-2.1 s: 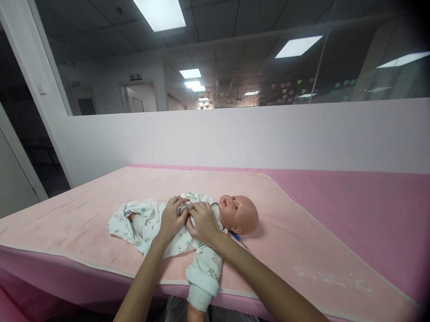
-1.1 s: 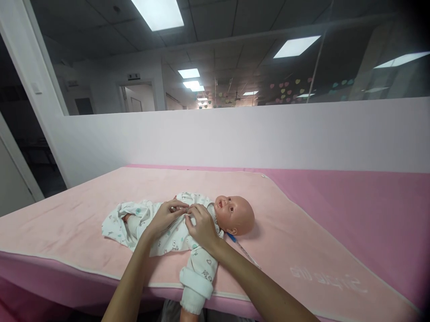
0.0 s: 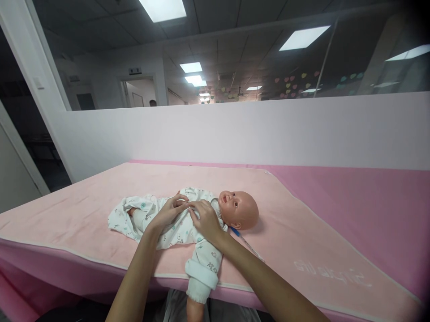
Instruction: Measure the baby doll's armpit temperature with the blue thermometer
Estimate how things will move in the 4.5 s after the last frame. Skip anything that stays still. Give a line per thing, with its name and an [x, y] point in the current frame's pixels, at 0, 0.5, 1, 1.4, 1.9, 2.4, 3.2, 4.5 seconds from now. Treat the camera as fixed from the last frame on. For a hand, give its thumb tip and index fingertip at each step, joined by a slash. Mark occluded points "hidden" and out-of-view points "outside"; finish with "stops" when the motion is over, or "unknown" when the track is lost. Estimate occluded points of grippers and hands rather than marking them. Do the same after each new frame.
left hand: [190, 203]/[190, 202] [190, 211]/[191, 205] [189, 208]/[191, 203] [187, 207]/[190, 201] [187, 207]/[189, 206] [182, 203]/[185, 204] [173, 211]/[176, 208] [171, 210]/[174, 209]
right hand: [190, 209]/[187, 206] [191, 206]/[189, 207] [192, 206]/[189, 208] [191, 205]/[189, 207] [189, 210]/[189, 208] [192, 206]/[190, 209] [177, 218]/[176, 216] [174, 216]/[178, 216]

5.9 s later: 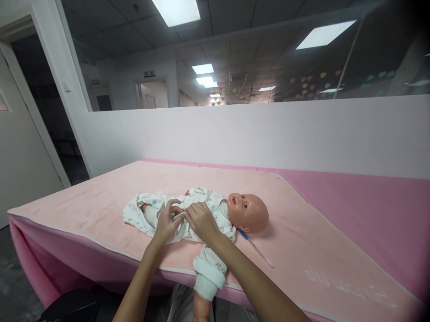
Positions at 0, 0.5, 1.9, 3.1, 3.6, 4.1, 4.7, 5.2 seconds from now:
glass thermometer with blue end: [253, 244] [253, 244] [253, 244] [253, 244] [253, 244] [242, 234] [255, 247] [260, 244]
left hand: [183, 215]/[181, 203] [179, 214]/[183, 211] [180, 211]/[182, 212] [183, 218]/[183, 216] [182, 213]/[183, 209] [182, 214]/[183, 212] stops
right hand: [184, 213]/[187, 215] [187, 214]/[185, 214] [187, 211]/[186, 211] [189, 215]/[186, 214] [207, 205]/[206, 207] [240, 231]/[235, 231] [271, 253]/[270, 261] [274, 231]/[287, 257]

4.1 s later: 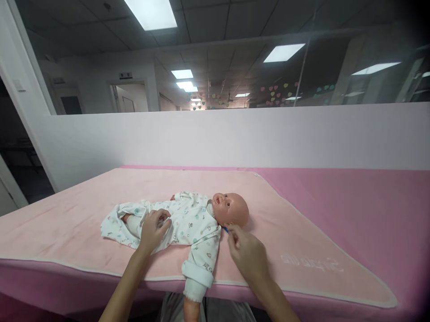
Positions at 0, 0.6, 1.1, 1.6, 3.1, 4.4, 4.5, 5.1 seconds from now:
glass thermometer with blue end: [227, 231] [239, 241] [243, 238] [233, 236] [264, 154] [217, 210] [227, 198] [224, 212]
right hand: [225, 228]/[221, 229] [253, 244]/[252, 252] [254, 223]/[266, 245] [242, 213]/[247, 232] [250, 166]/[265, 183] [234, 185]/[253, 197] [231, 186]/[250, 198] [236, 193]/[253, 209]

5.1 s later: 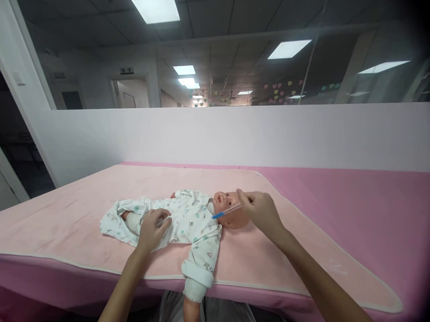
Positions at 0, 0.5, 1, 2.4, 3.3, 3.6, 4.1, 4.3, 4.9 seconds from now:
glass thermometer with blue end: [226, 212] [234, 242] [233, 251] [231, 237] stops
left hand: [169, 218]/[170, 216] [169, 218]/[170, 216] [169, 218]/[170, 216] [199, 203]/[200, 205] [196, 208]/[201, 207] [197, 208]/[201, 207] [198, 207]/[201, 207] [197, 207]/[200, 206] [199, 204]/[200, 206]
right hand: [239, 192]/[256, 209] [255, 239]/[250, 242] [242, 257]/[252, 269] [205, 212]/[200, 207] [203, 209]/[200, 210] [204, 209]/[200, 211] [204, 209]/[198, 206] [205, 210]/[197, 205] [203, 209]/[201, 209]

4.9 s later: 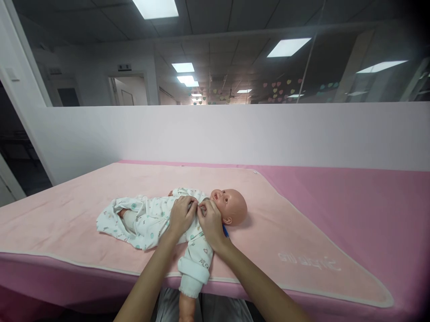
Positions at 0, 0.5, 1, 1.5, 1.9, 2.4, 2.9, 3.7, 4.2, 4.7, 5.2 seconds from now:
left hand: [196, 201]/[197, 203] [196, 201]/[197, 203] [196, 200]/[198, 202] [196, 201]/[198, 200] [195, 201]/[198, 198] [194, 202]/[199, 198] [195, 202]/[199, 198] [180, 210]/[181, 211] stops
right hand: [200, 206]/[198, 207] [198, 205]/[198, 206] [197, 206]/[197, 206] [199, 206]/[197, 208] [199, 206]/[195, 206] [199, 206]/[193, 206] [199, 205]/[197, 204] [190, 216]/[184, 216] [186, 212]/[181, 211] stops

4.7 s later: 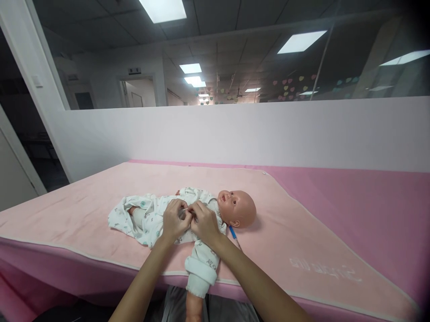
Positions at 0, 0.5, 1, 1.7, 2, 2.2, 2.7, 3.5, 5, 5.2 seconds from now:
white printed baby onesie: [186, 216] [187, 216] [186, 217] [187, 215] [184, 216] [183, 217] [179, 219] stops
left hand: [185, 211]/[187, 210] [186, 211]/[187, 211] [184, 207]/[187, 208] [186, 207]/[189, 209] [176, 211]/[178, 213] [170, 215]/[174, 215] [171, 214]/[172, 216] [170, 213]/[172, 214] stops
right hand: [191, 212]/[188, 212] [192, 212]/[188, 213] [190, 211]/[187, 210] [192, 208]/[191, 209] [192, 208]/[192, 209] [192, 208]/[192, 209] [186, 215]/[184, 217] [178, 218]/[177, 218] stops

